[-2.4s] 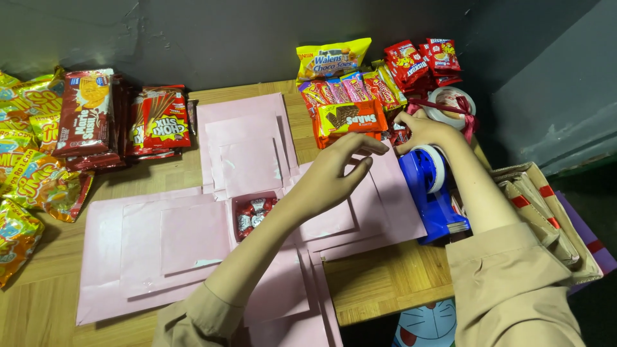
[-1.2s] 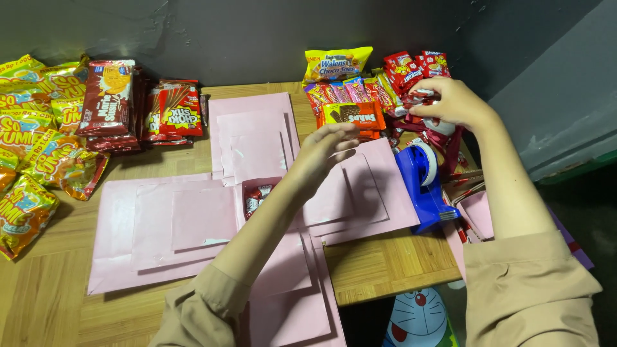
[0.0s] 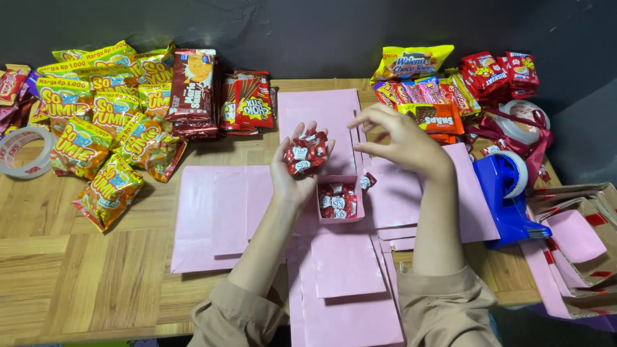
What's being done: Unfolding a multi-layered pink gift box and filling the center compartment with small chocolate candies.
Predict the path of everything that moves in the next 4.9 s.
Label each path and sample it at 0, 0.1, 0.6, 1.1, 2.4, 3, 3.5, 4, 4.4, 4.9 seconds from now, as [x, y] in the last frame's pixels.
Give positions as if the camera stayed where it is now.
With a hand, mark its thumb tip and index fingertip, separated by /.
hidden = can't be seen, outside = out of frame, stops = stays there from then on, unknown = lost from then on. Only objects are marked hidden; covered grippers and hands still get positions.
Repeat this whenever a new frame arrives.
handful of red and white wrapped candies: [306, 153] [297, 154] [292, 158] [294, 161] [301, 167] stops
red and white wrapped candy: [367, 180] [367, 180] [369, 164] [349, 190] hidden hidden hidden hidden hidden hidden
left hand: [287, 137]/[300, 123] [278, 137]/[291, 125] [270, 143]/[283, 130] [272, 145]/[286, 131] [287, 142]/[305, 129] [284, 142]/[302, 129] stops
right hand: [355, 151]/[354, 128] [366, 166]/[365, 153] [370, 173]/[362, 166] [352, 184]/[349, 179] [315, 158]/[314, 154] [313, 147]/[312, 142] [340, 191]/[336, 185] [344, 187]/[345, 184] [350, 183]/[351, 181] [344, 194]/[344, 190]

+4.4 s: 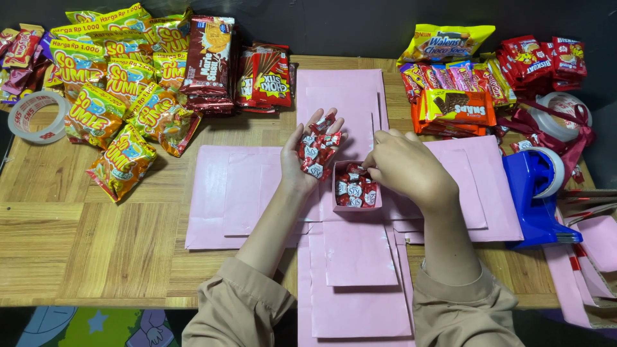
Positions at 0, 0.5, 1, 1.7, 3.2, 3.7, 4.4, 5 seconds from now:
red and white wrapped candy: hidden hidden [334, 139] [349, 157] hidden hidden hidden hidden
red and white wrapped candy: hidden hidden hidden [324, 121] [327, 125] [346, 122] [355, 182] hidden
right hand: [370, 171]/[372, 169] [363, 183]/[363, 178] [348, 151]/[336, 136] [362, 156]/[362, 152] [343, 135]/[331, 120] [349, 127]/[342, 122] [358, 188]/[359, 175] [347, 163]/[350, 156]

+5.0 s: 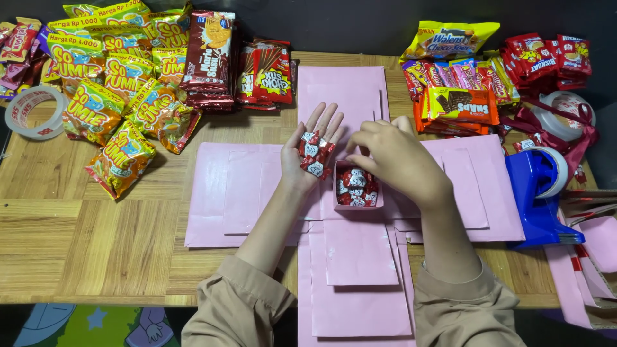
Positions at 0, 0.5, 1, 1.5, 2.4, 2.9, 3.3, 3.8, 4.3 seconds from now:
right hand: [348, 161]/[351, 153] [320, 173]/[318, 151] [358, 175]/[354, 155] [351, 177]/[352, 167] [348, 153]/[348, 147] [374, 174]/[355, 179] [364, 168]/[358, 160] [367, 198]/[364, 183] [367, 194]/[363, 188]

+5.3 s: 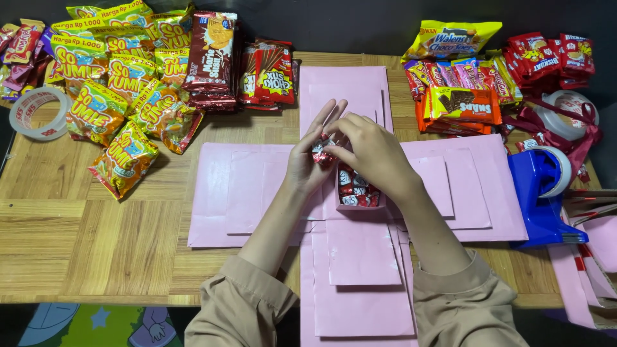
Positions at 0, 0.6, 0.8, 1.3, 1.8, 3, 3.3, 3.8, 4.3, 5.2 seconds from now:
left hand: [318, 128]/[331, 103] [302, 117]/[338, 103] [291, 119]/[336, 104] [290, 116]/[325, 104] [291, 116]/[326, 103] [292, 116]/[327, 102] [291, 115]/[326, 103] [292, 116]/[327, 103] [300, 119]/[334, 99] [288, 116]/[316, 102]
right hand: [328, 151]/[330, 135] [321, 160]/[318, 143] [320, 158]/[312, 140] [376, 164]/[378, 162] [376, 177]/[377, 175] [361, 188]/[371, 178] [361, 187]/[373, 182] [351, 179]/[364, 182] [331, 160]/[336, 144] [353, 197]/[347, 179]

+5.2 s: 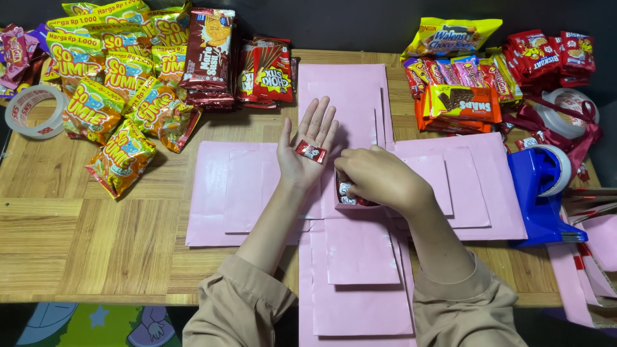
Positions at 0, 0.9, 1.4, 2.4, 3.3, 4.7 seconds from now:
handful of red and white wrapped candies: [310, 151] [313, 154] [314, 153] [314, 153] [354, 150] hidden
right hand: [350, 195]/[345, 177] [355, 194]/[351, 175] [376, 172]/[363, 160] [357, 179]/[359, 176] [360, 156]/[346, 141] [366, 192]/[359, 182]

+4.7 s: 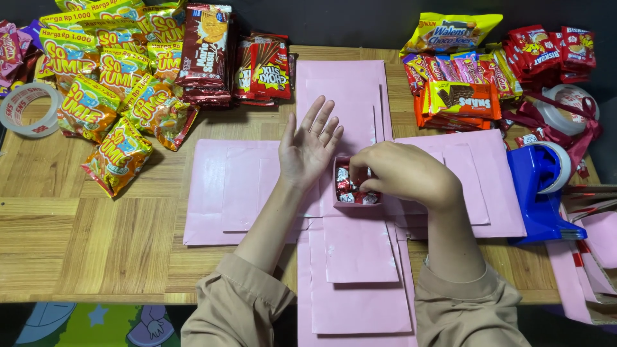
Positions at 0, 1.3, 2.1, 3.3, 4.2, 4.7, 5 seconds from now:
small bunch of red and white wrapped candies: hidden hidden hidden [507, 133] [531, 93] [356, 137] [358, 118]
left hand: [290, 111]/[321, 98] [314, 118]/[334, 104] [505, 156]/[521, 142] [517, 159]/[516, 148] [468, 112]/[470, 107] [345, 133]/[353, 125] [350, 128]/[351, 110]
right hand: [366, 190]/[359, 180] [356, 157]/[356, 147] [536, 107]/[534, 100] [500, 146]/[504, 133] [532, 93]/[527, 85] [363, 128]/[365, 122] [362, 117]/[363, 108]

